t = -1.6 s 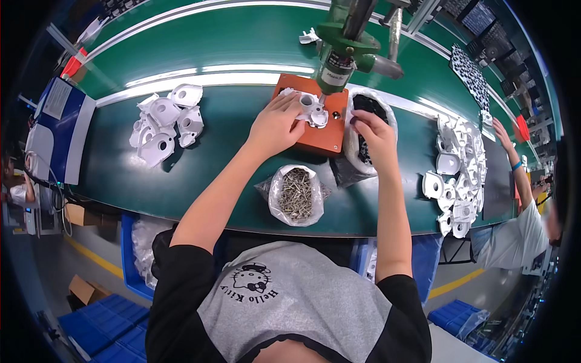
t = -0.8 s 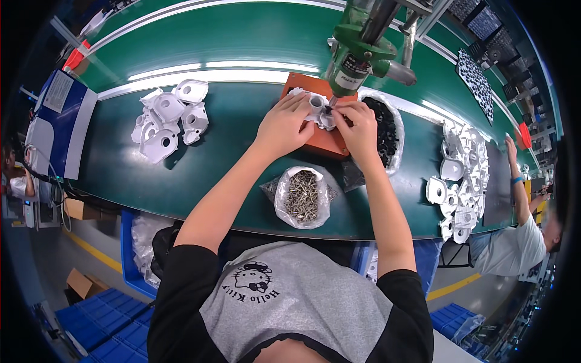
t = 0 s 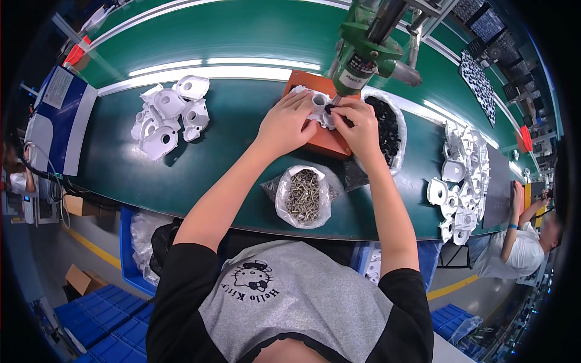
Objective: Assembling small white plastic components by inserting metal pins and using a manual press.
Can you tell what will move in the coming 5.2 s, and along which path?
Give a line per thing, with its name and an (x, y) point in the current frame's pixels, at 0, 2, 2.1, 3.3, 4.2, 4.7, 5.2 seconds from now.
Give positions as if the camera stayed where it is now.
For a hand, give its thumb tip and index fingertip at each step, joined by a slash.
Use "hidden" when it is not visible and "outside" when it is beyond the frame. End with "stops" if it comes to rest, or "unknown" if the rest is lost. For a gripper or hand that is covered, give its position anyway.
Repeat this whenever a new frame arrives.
metal press lever with red knob: (414, 45) (414, 45) (414, 45) (414, 45) (428, 40) (432, 132) (448, 41)
right hand: (334, 115)/(336, 110) (343, 105)/(342, 104) (342, 105)/(342, 104) (337, 107)/(335, 97) unknown

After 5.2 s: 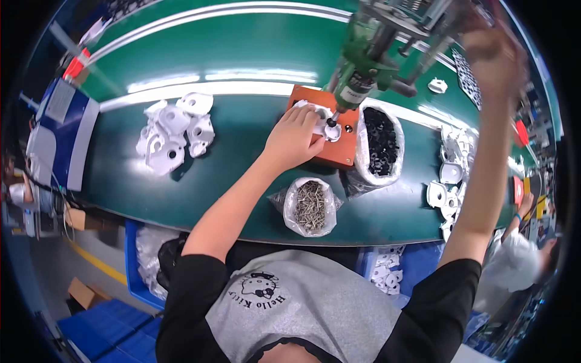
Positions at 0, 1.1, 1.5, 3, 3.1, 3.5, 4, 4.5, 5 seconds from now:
white plastic housing assembly: (321, 119) (271, 60) (321, 64) (321, 64) (321, 64) (321, 64) hidden hidden hidden
metal press lever with red knob: (434, 51) (404, 43) stops
white plastic housing: (195, 103) (195, 103) (195, 103) (310, 197) (308, 193) (303, 165) (318, 119) stops
white plastic cover plate: (437, 194) (407, 207) (415, 205) (343, 192) (344, 191) (347, 182) hidden hidden hidden
small black plastic part: hidden hidden hidden hidden hidden hidden (384, 168) (379, 170) (327, 121)
left hand: (323, 138)/(319, 114) (277, 74)/(264, 54) (190, 93)/(186, 84) (289, 166)/(305, 169) (285, 167)/(305, 161) (322, 185)/(317, 164) (299, 126)/(305, 114) (309, 132)/(307, 119) (315, 133)/(312, 120)
right hand: (503, 36)/(488, 23) (398, 206)/(416, 192) (404, 213)/(417, 199) (343, 176)/(338, 159) (344, 176)/(336, 161) (339, 184)/(344, 164) (375, 169)/(379, 157) (373, 167)/(374, 167) (331, 121)/(332, 118)

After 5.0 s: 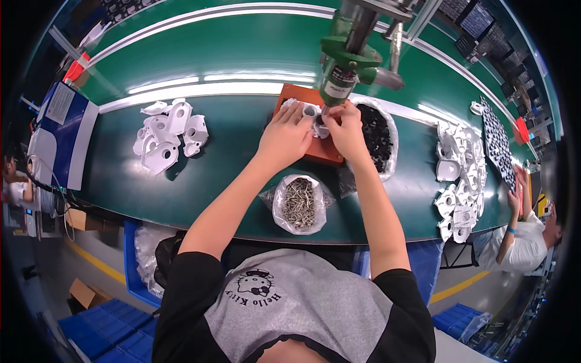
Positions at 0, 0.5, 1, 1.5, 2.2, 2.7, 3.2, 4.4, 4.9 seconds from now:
metal press lever with red knob: (396, 41) (396, 41) (396, 41) (396, 41) (396, 41) (396, 41) (396, 41) (440, 42) (394, 141)
small metal pin: hidden hidden hidden hidden (327, 147) (325, 117) (328, 117) hidden hidden
right hand: (325, 118)/(326, 115) (325, 115)/(329, 110) (304, 196)/(305, 191) (301, 199)/(302, 195) (327, 150)/(329, 146) (327, 117)/(330, 114) (330, 117)/(332, 116) unknown

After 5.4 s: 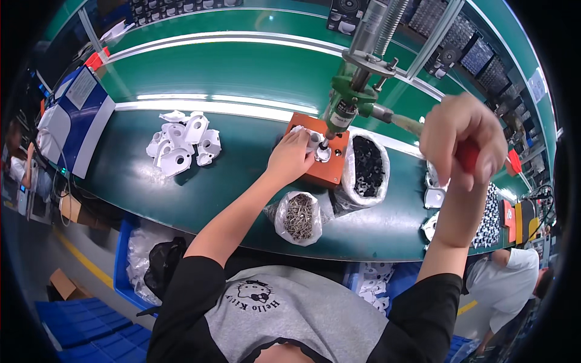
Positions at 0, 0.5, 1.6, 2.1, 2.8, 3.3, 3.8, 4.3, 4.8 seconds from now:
metal press lever with red knob: (422, 131) (391, 151) (386, 78) stops
white plastic housing: (314, 142) (311, 143) (283, 112) (328, 82) stops
white plastic housing: (195, 128) (195, 128) (195, 128) (195, 128) (224, 124) (328, 201) (327, 206) (351, 192) (340, 200)
white plastic cover plate: (430, 221) (430, 221) (430, 221) (430, 221) (413, 220) (337, 203) (330, 212) (350, 198) (342, 203)
small black plastic part: (322, 146) (322, 146) (263, 112) hidden hidden hidden hidden hidden hidden
left hand: (311, 151)/(306, 133) (303, 148)/(303, 129) (265, 127)/(254, 109) (214, 123)/(199, 107) (210, 125)/(207, 116) (320, 196)/(325, 179) (314, 192)/(324, 186) (318, 218)/(317, 213) (326, 216)/(327, 194)
right hand: (487, 179)/(446, 174) (374, 261)/(370, 241) (390, 233)/(399, 223) (413, 230)/(432, 225) (405, 220)/(420, 217) (314, 230)/(339, 190) (316, 233)/(331, 186) (331, 208)/(356, 177) (337, 212)/(347, 181)

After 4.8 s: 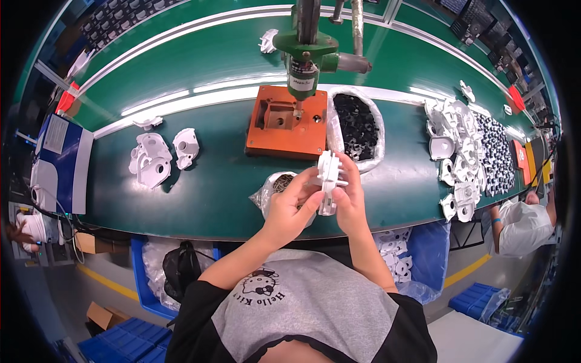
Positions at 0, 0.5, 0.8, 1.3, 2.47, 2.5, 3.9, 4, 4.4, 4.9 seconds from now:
white plastic housing: (326, 180) (325, 174) (303, 159) (284, 119) (286, 115) stops
white plastic cover plate: (332, 180) (331, 176) (312, 171) hidden hidden hidden hidden hidden hidden hidden
small black plastic part: hidden hidden hidden (364, 156) (306, 112) (306, 111) (296, 116) stops
left hand: (319, 195)/(316, 169) (318, 199)/(306, 166) (299, 177)/(296, 170) (269, 134)/(266, 124) (278, 130)/(276, 118) (278, 130)/(276, 118) (284, 127)/(282, 116) stops
right hand: (330, 189)/(338, 150) (324, 195)/(344, 149) (334, 192)/(345, 146) (359, 155)/(363, 151) (314, 117)/(316, 109) (309, 115)/(312, 107) (300, 199)/(297, 193) (304, 200)/(300, 193) (307, 205)/(301, 198) (308, 202)/(306, 198)

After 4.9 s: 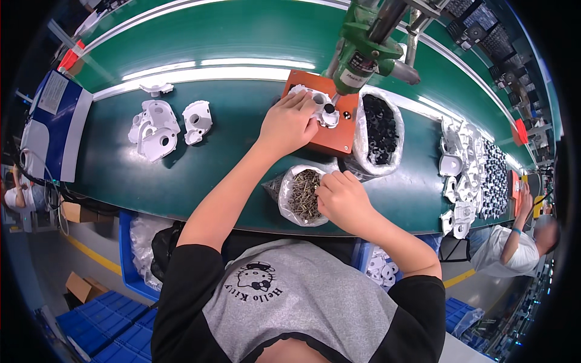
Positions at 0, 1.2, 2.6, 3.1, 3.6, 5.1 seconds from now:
metal press lever with red knob: (412, 39) (412, 39) (412, 39) (401, 37) (403, 128) (404, 22)
white plastic housing: (319, 104) (318, 105) (320, 105) (305, 106) (310, 107) (295, 74)
small metal pin: (317, 191) (316, 185) (334, 106) hidden hidden hidden
left hand: (312, 115)/(309, 104) (310, 115)/(309, 103) (313, 116)/(310, 104) (314, 116)/(312, 104) (309, 116)/(307, 105) (299, 74)/(284, 68)
right hand: (324, 198)/(323, 194) (322, 184)/(323, 182) (332, 105)/(336, 102) outside (404, 224)/(417, 209) (428, 165)/(439, 157)

